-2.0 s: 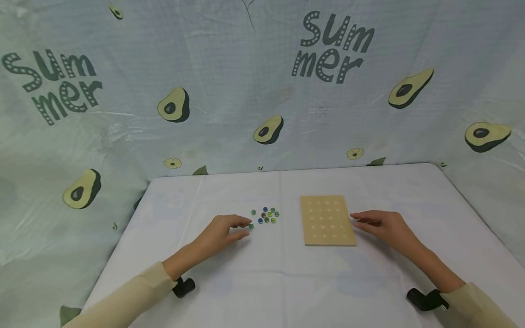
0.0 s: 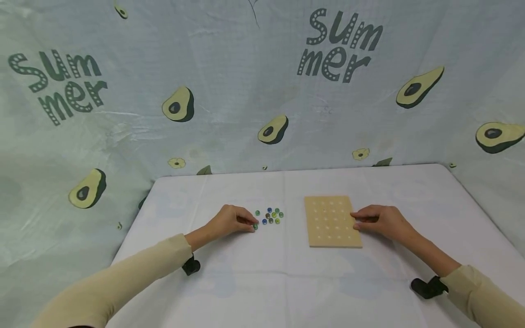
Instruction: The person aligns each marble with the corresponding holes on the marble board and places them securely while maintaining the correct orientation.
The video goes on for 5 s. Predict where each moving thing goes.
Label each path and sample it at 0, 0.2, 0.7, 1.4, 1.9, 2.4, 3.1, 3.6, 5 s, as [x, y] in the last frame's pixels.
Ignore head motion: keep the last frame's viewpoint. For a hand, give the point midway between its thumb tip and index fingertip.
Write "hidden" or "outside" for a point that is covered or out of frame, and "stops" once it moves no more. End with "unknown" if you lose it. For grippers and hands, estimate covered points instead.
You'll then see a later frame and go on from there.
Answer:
green glass marble: [255, 227] [255, 227] [255, 226] [263, 212] [285, 216] [300, 215] [310, 197] [317, 193] [315, 201]
left hand: [252, 227] [253, 228] [252, 227] [259, 216] [282, 217] [297, 215] [307, 198] [314, 193] [313, 202]

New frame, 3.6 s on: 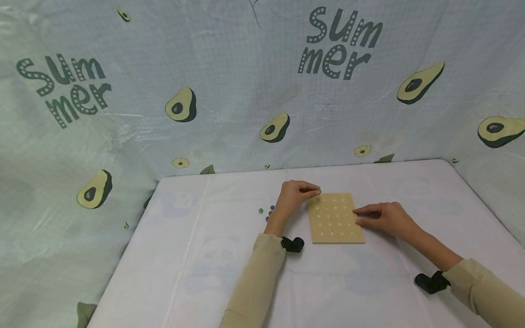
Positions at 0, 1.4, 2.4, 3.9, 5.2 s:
left hand: [316, 190] [315, 199] [292, 187] [258, 211] [260, 209]

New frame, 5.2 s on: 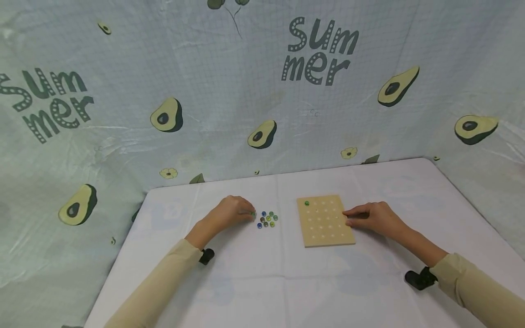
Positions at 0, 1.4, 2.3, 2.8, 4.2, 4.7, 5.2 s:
green glass marble: [253, 216] [272, 196] [289, 195] [303, 194] [316, 201] stops
left hand: [250, 215] [270, 197] [287, 196] [301, 195] [314, 201] stops

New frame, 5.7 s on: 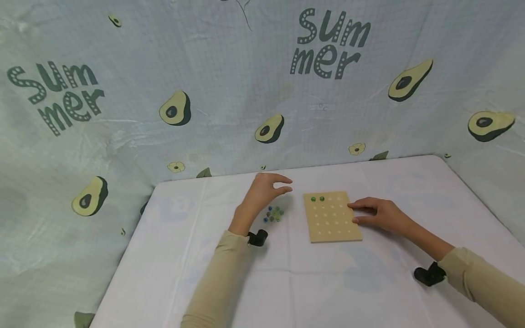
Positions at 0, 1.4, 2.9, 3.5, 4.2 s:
blue glass marble: [270, 209] [271, 208] [266, 192] [274, 190] [288, 190]
left hand: [289, 187] [267, 209] [263, 193] [270, 192] [284, 193]

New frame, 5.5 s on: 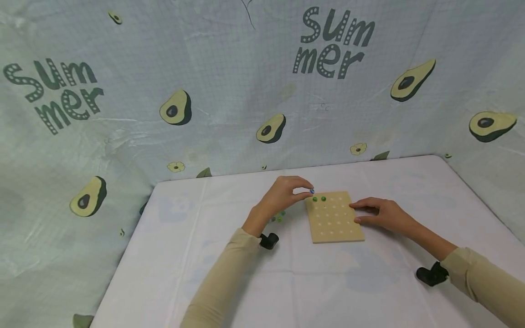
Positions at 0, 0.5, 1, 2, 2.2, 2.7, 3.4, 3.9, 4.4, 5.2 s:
blue glass marble: [313, 191] [326, 190] [333, 186] [334, 195] stops
left hand: [309, 193] [323, 192] [331, 188] [331, 195] [331, 197] [331, 196] [327, 191] [296, 193] [272, 206] [265, 222]

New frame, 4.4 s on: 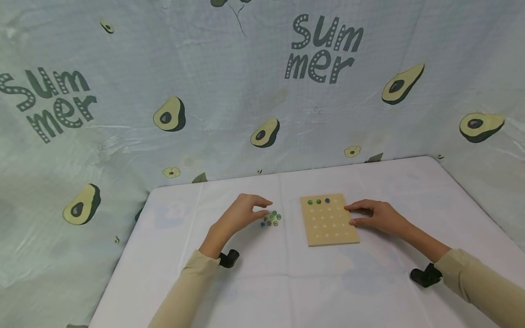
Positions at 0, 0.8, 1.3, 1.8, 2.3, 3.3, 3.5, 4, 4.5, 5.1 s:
blue glass marble: [262, 224] [263, 224] [263, 224] [262, 225] [262, 224] [268, 200] [274, 199] [283, 197] [293, 198] [304, 197]
left hand: [267, 210] [260, 225] [261, 227] [259, 227] [260, 227] [265, 200] [271, 200] [281, 199] [291, 199] [301, 198]

